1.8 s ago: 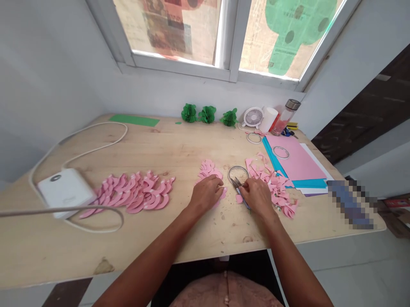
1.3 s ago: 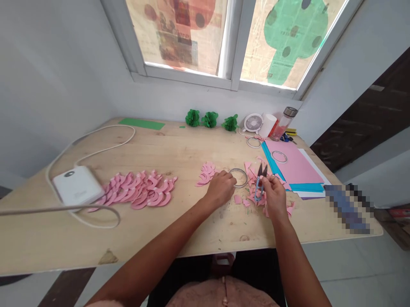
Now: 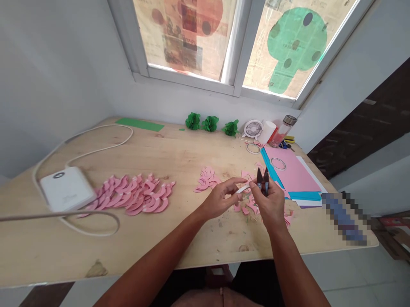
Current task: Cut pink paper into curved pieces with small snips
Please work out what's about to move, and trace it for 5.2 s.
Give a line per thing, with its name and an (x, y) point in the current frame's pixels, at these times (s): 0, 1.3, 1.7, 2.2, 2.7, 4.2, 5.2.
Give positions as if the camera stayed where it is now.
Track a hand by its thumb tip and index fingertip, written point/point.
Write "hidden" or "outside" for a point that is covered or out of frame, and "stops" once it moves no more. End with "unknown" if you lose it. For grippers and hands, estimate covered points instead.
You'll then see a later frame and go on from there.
small blue-handled snips: (263, 183) (248, 186) (245, 181) (244, 179) (245, 180) (244, 187) (246, 187)
thin roll of white tape: (242, 188) (236, 181) (235, 182) (234, 183) (234, 184) (233, 183) (234, 187)
left hand: (243, 196)/(247, 184) (231, 181)/(235, 180) (232, 181)/(236, 180) (232, 182)/(234, 183) (233, 183)/(234, 182) (235, 185)/(234, 185) (237, 187)/(236, 187)
right hand: (252, 183)/(252, 184) (250, 182)/(240, 186) (247, 182)/(239, 187) (245, 182)/(238, 187) (244, 184)/(238, 186) (238, 187)/(237, 190) (240, 186)/(237, 188)

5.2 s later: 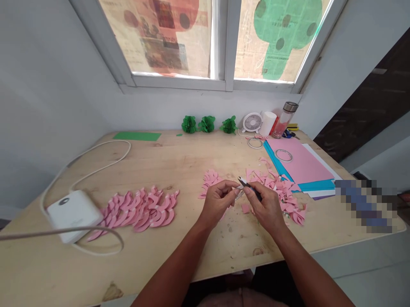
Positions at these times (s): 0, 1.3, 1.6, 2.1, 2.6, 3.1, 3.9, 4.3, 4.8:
small blue-handled snips: (251, 188) (250, 191) (251, 191) (264, 189) (294, 196) (301, 200) (276, 206) (252, 210) (248, 212)
thin roll of white tape: (238, 190) (235, 190) (236, 190) (240, 192) (256, 180) (262, 183) (263, 188) stops
left hand: (241, 191)/(241, 190) (237, 187)/(236, 185) (237, 188)/(237, 186) (241, 191)/(241, 189) (258, 185)/(261, 179) (271, 193)/(275, 186) (248, 195)/(251, 194) (235, 197)/(239, 196) (235, 198)/(235, 208)
right hand: (245, 189)/(242, 191) (245, 192)/(243, 193) (247, 192)/(245, 193) (259, 189)/(257, 191) (286, 196)/(285, 194) (293, 201)/(292, 200) (269, 206)/(271, 202) (248, 212)/(252, 206) (243, 214)/(249, 209)

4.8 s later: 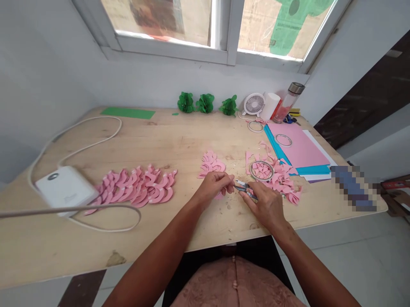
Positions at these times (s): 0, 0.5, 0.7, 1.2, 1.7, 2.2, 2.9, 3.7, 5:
small blue-handled snips: (247, 191) (244, 193) (246, 194) (267, 187) (274, 183) (277, 190) stops
curved pink paper piece: (219, 195) (219, 195) (219, 195) (219, 195) hidden hidden hidden (225, 188) (219, 167)
left hand: (235, 177)/(234, 187) (235, 181)/(234, 186) (235, 182)/(235, 186) (230, 175)/(231, 178) (235, 177)/(235, 181) (241, 184)/(241, 188) (230, 186)/(234, 177) (218, 188)/(220, 188) (222, 169)/(220, 173)
right hand: (242, 193)/(247, 189) (240, 195)/(245, 190) (241, 195)/(245, 191) (262, 189)/(266, 185) (269, 183)/(274, 180) (250, 189)/(244, 185) (243, 187)/(242, 190) (238, 196)/(237, 197) (223, 171)/(224, 174)

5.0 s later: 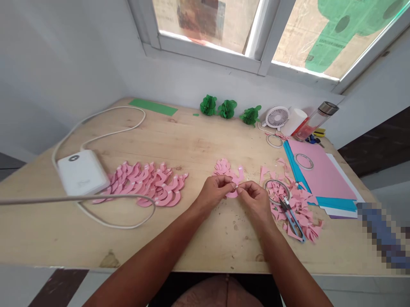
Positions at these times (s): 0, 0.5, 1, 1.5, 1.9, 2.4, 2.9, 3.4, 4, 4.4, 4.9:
curved pink paper piece: (236, 183) (238, 185) (238, 185) (239, 186) (239, 185) (240, 184) (240, 184) (245, 183) (243, 182) (240, 178) (241, 179)
left hand: (237, 186)/(235, 189) (237, 187)/(234, 191) (236, 189)/(234, 193) (236, 190)/(234, 195) (236, 192)/(235, 196) (237, 189)/(234, 194) (239, 190)/(237, 194) (243, 195)/(239, 198) (240, 189)/(236, 193) stops
right hand: (238, 188)/(238, 191) (239, 190)/(241, 193) (238, 191)/(240, 193) (238, 192)/(240, 195) (239, 192)/(240, 195) (241, 189)/(240, 191) (241, 190)/(242, 193) (245, 189)/(246, 193) (248, 187)/(247, 187) (291, 194)/(288, 192) (291, 200)/(285, 197)

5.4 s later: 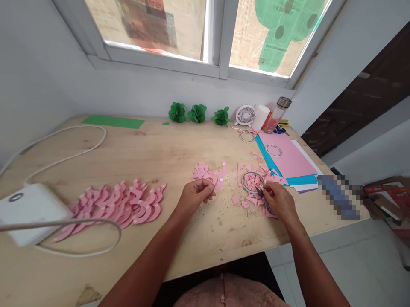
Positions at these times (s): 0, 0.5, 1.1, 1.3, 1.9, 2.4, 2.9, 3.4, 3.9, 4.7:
left hand: (216, 187)/(214, 190) (216, 187)/(214, 191) (216, 187)/(214, 191) (217, 187)/(215, 192) (218, 188)/(220, 190) (219, 189)/(218, 192) (219, 190)/(221, 191) stops
right hand: (266, 192)/(264, 190) (265, 192)/(264, 192) (265, 192)/(265, 193) (258, 192)/(259, 196) (223, 193)/(222, 193) (223, 189)/(224, 189) (221, 190)/(221, 190) stops

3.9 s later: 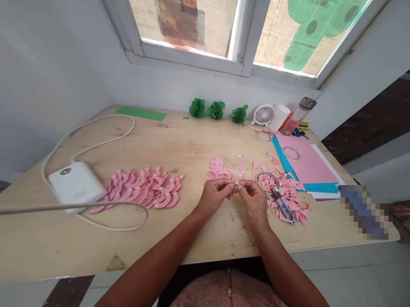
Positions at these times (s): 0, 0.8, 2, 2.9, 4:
curved pink paper piece: (241, 171) (241, 171) (245, 172) (243, 173) (249, 174)

